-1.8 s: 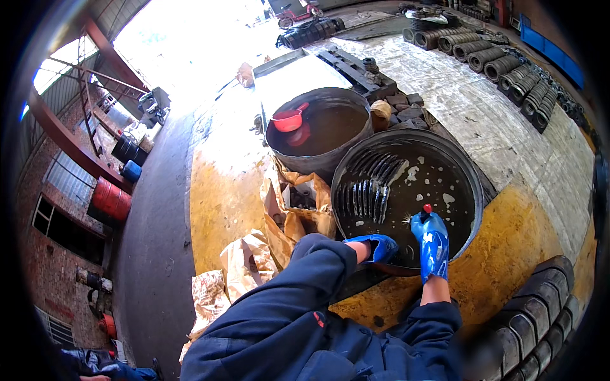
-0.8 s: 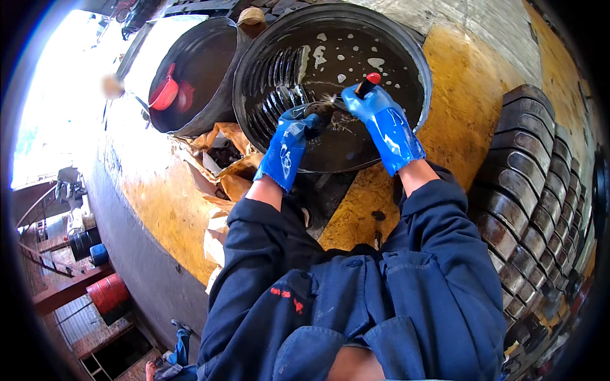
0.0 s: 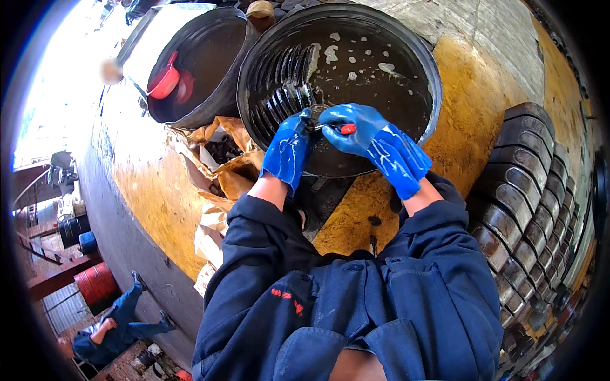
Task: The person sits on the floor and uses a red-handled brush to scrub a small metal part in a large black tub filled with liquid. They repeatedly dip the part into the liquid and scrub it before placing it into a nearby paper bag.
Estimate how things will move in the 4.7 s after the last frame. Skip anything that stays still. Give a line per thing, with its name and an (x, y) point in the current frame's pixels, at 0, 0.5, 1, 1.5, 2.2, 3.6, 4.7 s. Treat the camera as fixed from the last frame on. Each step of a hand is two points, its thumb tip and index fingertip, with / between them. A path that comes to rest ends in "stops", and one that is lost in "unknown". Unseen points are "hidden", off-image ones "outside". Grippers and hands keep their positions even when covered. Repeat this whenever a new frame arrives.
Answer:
red-handled brush: (335, 128) (347, 106) (367, 107) (360, 103) (347, 113) (342, 108) (338, 121)
small round metal part: (317, 118) (320, 112) (334, 114) (324, 116) (318, 123) (317, 127) (290, 107)
left hand: (313, 115)/(320, 113) (303, 104)/(314, 104) (322, 106)/(325, 107) (313, 99)/(326, 97) (311, 97)/(330, 101) (300, 94)/(325, 100) (292, 101)/(288, 91)
right hand: (325, 129)/(324, 121) (345, 106)/(343, 99) (358, 100)/(355, 104) (349, 101)/(351, 108) (340, 116)/(336, 110) (336, 112)/(332, 106) (343, 121)/(344, 113)

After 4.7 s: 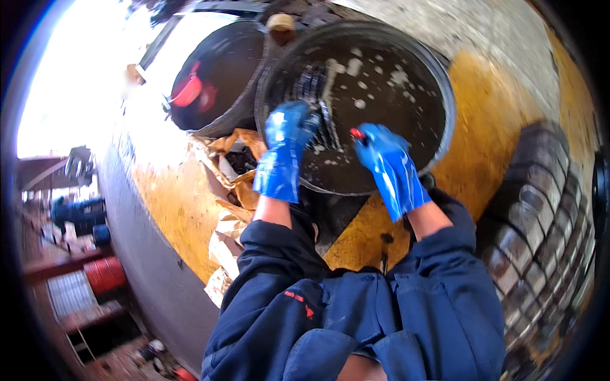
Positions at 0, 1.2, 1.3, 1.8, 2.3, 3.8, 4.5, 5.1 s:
red-handled brush: (358, 139) (403, 143) (402, 143) (413, 140) (413, 137) (401, 112) (392, 118) (391, 119)
small round metal part: (313, 122) (299, 90) (275, 91) (278, 236) hidden hidden hidden hidden
left hand: (315, 117)/(312, 106) (289, 89)/(290, 84) (264, 88)/(265, 83) (274, 238)/(275, 231) (266, 236)/(267, 229) (375, 172)/(371, 156) (365, 172)/(365, 163) (360, 167)/(363, 161)
right hand: (363, 140)/(365, 132) (394, 145)/(395, 146) (393, 145)/(394, 146) (403, 139)/(407, 143) (408, 141)/(406, 145) (395, 115)/(401, 120) (385, 119)/(392, 126) (384, 120)/(391, 126)

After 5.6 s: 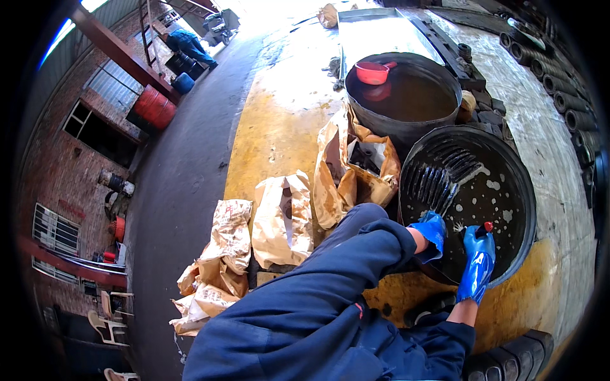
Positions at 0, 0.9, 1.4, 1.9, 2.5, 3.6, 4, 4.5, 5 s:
red-handled brush: (478, 231) (477, 231) (473, 229) (471, 229) (475, 228) (479, 231) (478, 231) (482, 235) (487, 239)
left hand: (432, 239)/(432, 237) (429, 241)/(427, 239) (425, 246)/(424, 244) (423, 248)/(424, 243) (428, 253)/(433, 244) (441, 261)/(447, 250) (444, 262)/(451, 250) (442, 261)/(451, 248) (444, 254)/(454, 243)
right hand: (473, 227)/(471, 236) (473, 229)/(472, 237) (469, 226)/(467, 234) (467, 228)/(466, 234) (471, 227)/(470, 232) (474, 228)/(473, 234) (476, 228)/(473, 236) (478, 231)/(476, 236) (487, 234)/(483, 243)

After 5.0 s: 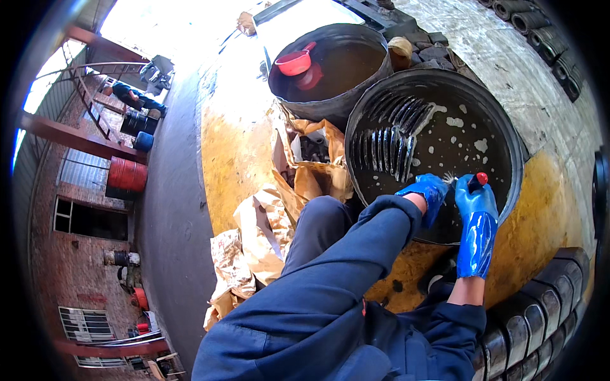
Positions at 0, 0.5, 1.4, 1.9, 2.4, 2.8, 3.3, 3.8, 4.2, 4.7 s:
red-handled brush: (470, 183) (457, 193) (441, 168) (447, 163) (443, 175) (458, 169) (449, 176) (451, 189) (436, 174) (449, 174)
small round metal part: hidden (427, 184) (415, 174) (416, 173) (407, 161) (415, 166) (413, 172) (407, 168) stops
left hand: (431, 213)/(439, 197) (430, 187)/(432, 183) (415, 179)/(423, 172) (408, 154)/(415, 162) (404, 153)/(412, 157) (409, 152)/(419, 158) (414, 149)/(423, 159) (412, 144)/(422, 151) (417, 151)/(427, 157) (406, 139)/(420, 157)
right hand: (468, 178)/(468, 189) (457, 191)/(459, 198) (437, 167)/(437, 171) (436, 161)/(437, 162) (434, 175)/(436, 170) (448, 165)/(450, 166) (442, 165)/(437, 169) (448, 183)/(450, 192) (433, 174)/(431, 169) (446, 173)/(446, 175)

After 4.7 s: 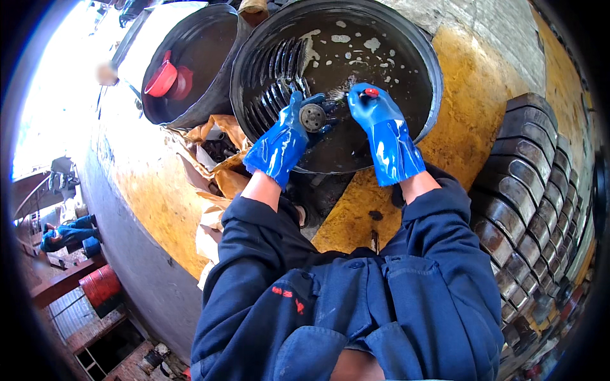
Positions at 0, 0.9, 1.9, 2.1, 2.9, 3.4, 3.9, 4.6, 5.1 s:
red-handled brush: (356, 94) (362, 101) (348, 94) (357, 98) (384, 127) (387, 126) (378, 131) (385, 122) (391, 114)
small round metal part: (313, 118) (310, 113) hidden hidden (339, 99) (342, 107) (345, 115) (205, 96) (271, 237)
right hand: (351, 96)/(353, 97) (352, 96)/(358, 101) (336, 91)/(335, 97) (349, 91)/(352, 98) (375, 124)/(378, 124) (376, 126)/(381, 130) (370, 128)/(372, 123) (373, 122)/(375, 123) (379, 115)/(382, 118)

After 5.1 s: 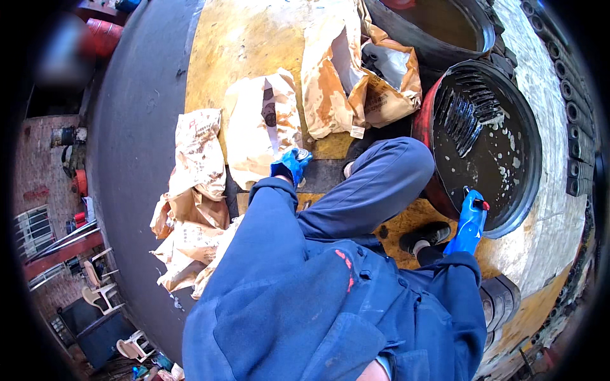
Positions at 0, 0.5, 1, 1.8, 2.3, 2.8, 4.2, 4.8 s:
red-handled brush: (477, 201) (478, 208) (469, 191) (500, 186) (499, 184) (502, 185) (498, 175) (490, 166)
left hand: (298, 147)/(297, 149) (295, 119)/(299, 114) (469, 77)/(473, 87) (441, 192)/(447, 176) (444, 198)/(448, 188) (440, 196)/(446, 188) (470, 153)/(468, 150) (464, 147)/(465, 144)
right hand: (474, 193)/(469, 195) (474, 198)/(470, 201) (468, 187)/(465, 191) (503, 183)/(494, 187) (502, 182)/(494, 185) (505, 183)/(498, 184) (496, 171)/(490, 169) (493, 165)/(486, 166)

